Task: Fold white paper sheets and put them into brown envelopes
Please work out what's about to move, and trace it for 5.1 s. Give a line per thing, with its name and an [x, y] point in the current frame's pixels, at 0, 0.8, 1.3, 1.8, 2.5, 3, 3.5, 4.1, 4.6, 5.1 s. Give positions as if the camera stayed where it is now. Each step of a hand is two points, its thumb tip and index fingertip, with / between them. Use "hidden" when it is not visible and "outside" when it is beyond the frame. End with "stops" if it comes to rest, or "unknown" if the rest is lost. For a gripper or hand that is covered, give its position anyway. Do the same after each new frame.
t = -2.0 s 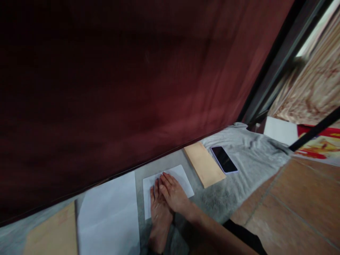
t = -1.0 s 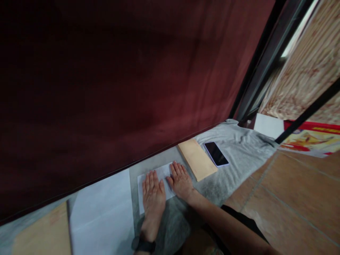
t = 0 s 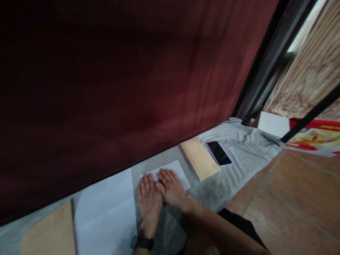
folded white paper sheet: [163, 183] [163, 183] [162, 183] [161, 183] [163, 180] [165, 172] [164, 187] stops
left hand: [154, 188]/[151, 176] [159, 185]/[150, 176] [158, 191]/[149, 182] [147, 193]/[143, 187] [152, 184]/[141, 173] [160, 187]/[153, 177] [151, 200]/[143, 182] [158, 192]/[152, 178] [164, 189]/[159, 178] [159, 187]/[156, 176]
right hand: [158, 184]/[158, 174] [171, 179]/[173, 166] [173, 179]/[176, 166] [174, 178]/[177, 166] [157, 203]/[156, 179] [180, 170]/[175, 167] [176, 181]/[174, 169] [167, 192]/[163, 181] [170, 183]/[168, 173] [162, 184]/[160, 175]

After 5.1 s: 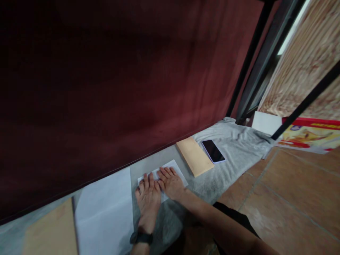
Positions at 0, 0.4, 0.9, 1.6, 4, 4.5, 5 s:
folded white paper sheet: [161, 183] [160, 183] [160, 182] [161, 182] hidden [157, 177] [161, 184]
left hand: [156, 184]/[153, 174] [154, 186]/[153, 177] [155, 187]/[152, 176] [156, 193]/[159, 180] unknown
right hand: [159, 182]/[157, 173] [163, 177]/[165, 167] [166, 175]/[169, 164] [161, 179]/[161, 169] [171, 163]/[168, 166] [176, 172]/[173, 162] [179, 172]/[176, 162]

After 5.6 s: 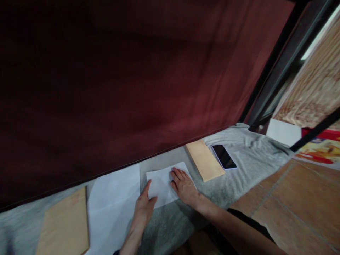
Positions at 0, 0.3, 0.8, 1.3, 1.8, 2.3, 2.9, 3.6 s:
left hand: [154, 197]/[150, 180] [155, 198]/[151, 181] [168, 185]/[165, 173] [169, 185]/[165, 174] [166, 188]/[166, 176] unknown
right hand: [172, 183]/[170, 174] [172, 183]/[171, 173] [171, 185]/[170, 172] [174, 181]/[173, 171] [167, 183]/[166, 172] [174, 180]/[174, 168] [176, 178]/[179, 166] [170, 188]/[168, 177]

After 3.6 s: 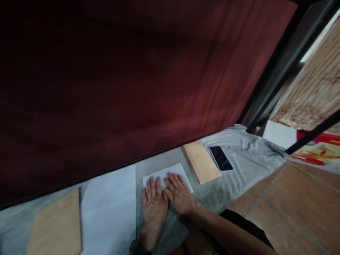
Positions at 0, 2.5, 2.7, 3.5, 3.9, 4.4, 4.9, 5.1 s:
left hand: [163, 192]/[159, 179] [176, 201]/[171, 186] [175, 201]/[171, 186] [165, 192]/[167, 182] [164, 183]/[164, 175] [161, 187]/[155, 176] [163, 192]/[160, 179] [160, 193]/[156, 180]

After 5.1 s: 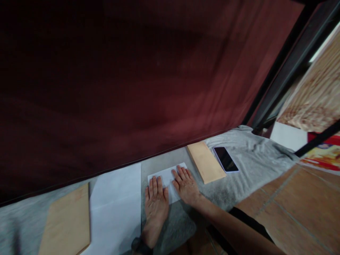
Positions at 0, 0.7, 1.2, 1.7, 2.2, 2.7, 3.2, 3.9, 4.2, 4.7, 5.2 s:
left hand: [164, 191]/[160, 178] [169, 190]/[161, 178] [164, 192]/[162, 179] [169, 191]/[166, 178] [166, 194]/[164, 181] [163, 193]/[163, 181] [171, 185]/[173, 175] [172, 192]/[173, 177] [169, 193]/[167, 178] [157, 191]/[150, 182] [153, 190]/[148, 181]
right hand: [174, 182]/[173, 171] [176, 181]/[175, 170] [172, 191]/[168, 180] [176, 189]/[173, 178] [180, 186]/[177, 175] [174, 198]/[170, 184] [169, 219]/[169, 198] [178, 191]/[175, 179] [179, 189]/[177, 176] [180, 186]/[181, 172] [172, 199]/[171, 178]

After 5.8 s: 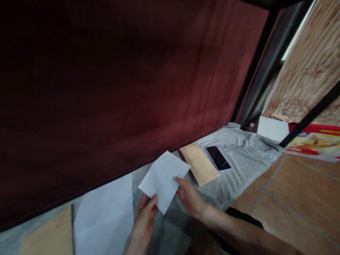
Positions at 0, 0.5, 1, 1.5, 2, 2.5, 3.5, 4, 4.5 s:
folded white paper sheet: [165, 181] [164, 197] [165, 198] [166, 197] [166, 196] [165, 195] stops
right hand: [179, 176]/[170, 175] [177, 186]/[175, 173] [167, 200]/[165, 186] [169, 197]/[167, 184] [173, 192]/[173, 179] [173, 191]/[174, 178] [176, 190]/[179, 176] [181, 184]/[182, 174] [184, 184]/[181, 181]

